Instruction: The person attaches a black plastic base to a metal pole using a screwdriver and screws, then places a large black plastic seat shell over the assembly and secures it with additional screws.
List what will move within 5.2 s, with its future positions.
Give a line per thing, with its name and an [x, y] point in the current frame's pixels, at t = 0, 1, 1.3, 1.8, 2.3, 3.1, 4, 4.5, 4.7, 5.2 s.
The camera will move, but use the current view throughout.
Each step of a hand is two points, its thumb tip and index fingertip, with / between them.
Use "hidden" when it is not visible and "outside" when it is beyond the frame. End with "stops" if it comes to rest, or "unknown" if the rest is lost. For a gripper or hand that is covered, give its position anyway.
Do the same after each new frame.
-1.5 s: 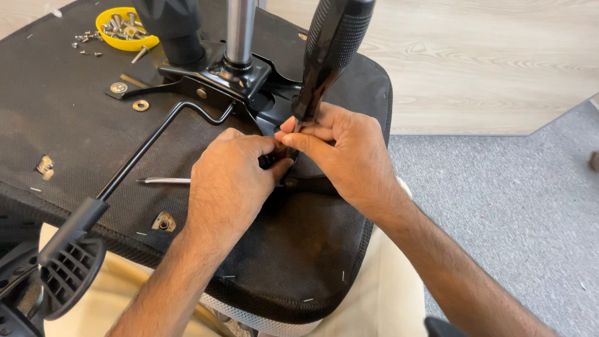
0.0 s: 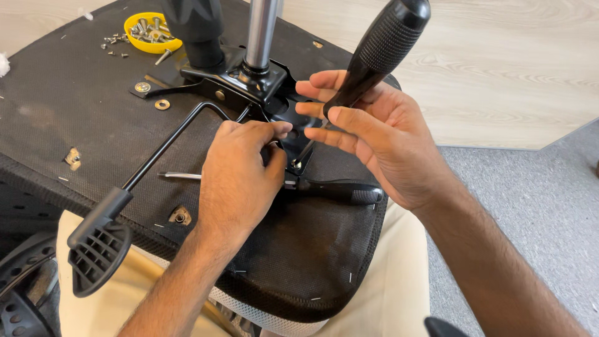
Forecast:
black-handled Phillips screwdriver: [360, 80] [328, 70] [327, 70] [330, 69] [432, 57] [446, 56] [361, 66] [348, 66] [327, 65] [353, 59]
office chair seat with metal base and pole: [211, 145] [211, 145] [211, 145] [211, 145] [208, 135] [250, 133] [247, 145] stops
left hand: [278, 150]/[287, 126] [271, 148]/[272, 132] [271, 149]/[274, 136] [277, 150]/[276, 134] [281, 150]/[270, 123] [229, 145]/[239, 105] [336, 137]/[330, 135] [316, 124]/[317, 111] [345, 111]/[342, 84] [369, 84]/[340, 70]
right hand: [336, 111]/[317, 82] [315, 112]/[309, 87] [306, 116]/[314, 101] [303, 109]/[320, 92] [401, 81]/[401, 70] [412, 83]/[413, 66] [340, 109]/[337, 87] [335, 129]/[326, 120] [328, 138]/[320, 131] [329, 132]/[325, 127]

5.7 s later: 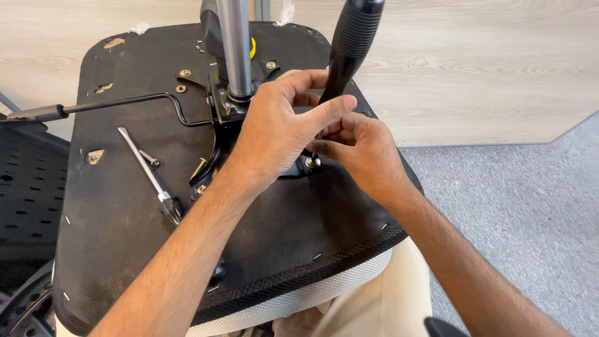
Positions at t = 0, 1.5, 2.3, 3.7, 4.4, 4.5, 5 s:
black-handled Phillips screwdriver: [341, 73] [343, 75] [336, 72] [354, 77] [338, 76] [339, 76] [342, 78]
left hand: [347, 104]/[342, 83] [348, 106]/[332, 90] [347, 110]/[323, 92] [340, 115]/[341, 95] [341, 107]/[328, 91] [340, 107]/[332, 93] [350, 106]/[325, 92]

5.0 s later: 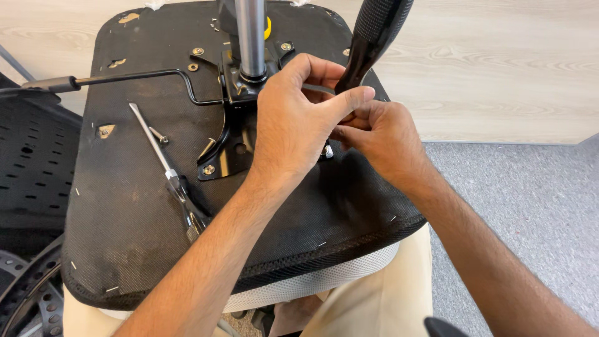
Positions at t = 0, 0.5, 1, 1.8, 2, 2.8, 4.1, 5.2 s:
left hand: [367, 94]/[342, 78] [360, 93]/[360, 79] [357, 95]/[364, 77] [362, 88]/[353, 78] [352, 84]/[352, 70] [363, 87]/[346, 78] [361, 93]/[360, 84] [364, 96]/[359, 82]
right hand: [332, 128]/[333, 129] [327, 130]/[330, 129] [327, 131]/[332, 131] [328, 129]/[331, 131] [329, 132]/[322, 126] [326, 135]/[321, 132] [327, 137]/[329, 137] [327, 139]/[334, 141]

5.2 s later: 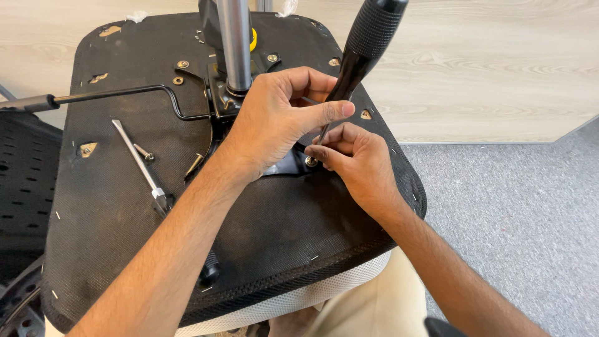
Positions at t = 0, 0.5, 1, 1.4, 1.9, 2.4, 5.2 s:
black-handled Phillips screwdriver: [353, 73] [357, 75] [356, 75] [354, 73] [405, 86] [351, 132] [136, 256]
office chair seat with metal base and pole: [230, 155] [230, 155] [230, 155] [230, 155] [230, 155] [215, 156] [286, 121]
left hand: [348, 108]/[343, 93] [359, 110]/[342, 93] [353, 113]/[347, 99] [348, 113]/[349, 99] [87, 179]/[74, 153] [97, 218]/[56, 199] unknown
right hand: [313, 148]/[321, 150] [314, 148]/[318, 146] [311, 149]/[322, 151] [311, 147]/[319, 149] [321, 137]/[326, 133] [242, 169]/[237, 159] [55, 237]/[71, 223]

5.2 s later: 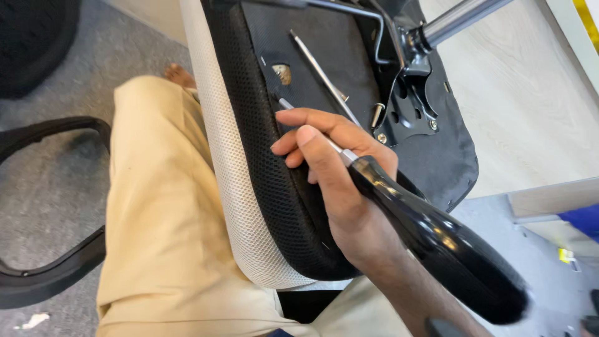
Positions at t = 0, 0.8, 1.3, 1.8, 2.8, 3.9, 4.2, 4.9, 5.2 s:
black-handled Phillips screwdriver: [402, 206] outside outside [532, 178] [526, 169] [478, 225] [596, 205] [537, 183] [523, 189]
black plastic armrest frame with holes: [56, 220] [335, 203] outside [455, 164] [429, 136] [565, 212] [580, 215] [492, 126] [503, 101]
curved silver trim strip: hidden hidden hidden [319, 2] [487, 114] [482, 149] [488, 169] [386, 199] [409, 184]
right hand: [308, 136]/[287, 123] outside/[535, 177] outside/[570, 173] [507, 187]/[479, 171] [514, 166]/[515, 166] [464, 236]/[477, 206] [559, 207]/[553, 199] [521, 200]/[507, 202] [508, 196]/[508, 206]

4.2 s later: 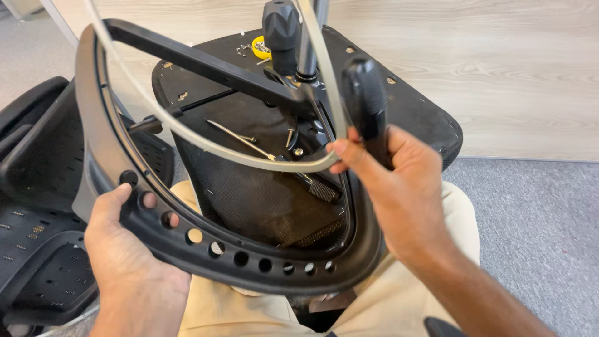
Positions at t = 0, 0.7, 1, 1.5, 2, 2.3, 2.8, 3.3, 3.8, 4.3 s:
black-handled Phillips screwdriver: [372, 126] [375, 123] [388, 129] [389, 145] [394, 142] [414, 129] [472, 153] [450, 180] [479, 169] [541, 136]
office chair seat with metal base and pole: [299, 140] [299, 140] [299, 140] [299, 140] [299, 140] [299, 140] [299, 140] [299, 140] [300, 143] [281, 126]
black plastic armrest frame with holes: [229, 173] [220, 142] [212, 129] [210, 136] [208, 139] [224, 143] [268, 144] [290, 145] [305, 147] [314, 95]
curved silver trim strip: [243, 161] [224, 205] [225, 191] [222, 198] [214, 204] [226, 201] [273, 200] [291, 182] [299, 178] [323, 130]
left hand: [121, 185]/[133, 189] [166, 167]/[168, 178] [145, 157]/[157, 159] [158, 171]/[164, 169] [141, 173]/[151, 175] [115, 171]/[157, 162] [163, 153]/[184, 164] [184, 95]/[201, 113] [226, 181]/[209, 180] [296, 248]/[279, 217]
right hand: [339, 146]/[339, 142] [365, 145]/[373, 149] [374, 143]/[393, 148] [374, 153]/[386, 151] [368, 146]/[371, 146] [386, 137]/[386, 130] [443, 158]/[441, 147] [432, 179]/[421, 188] [453, 170]/[443, 176] [505, 124]/[491, 129]

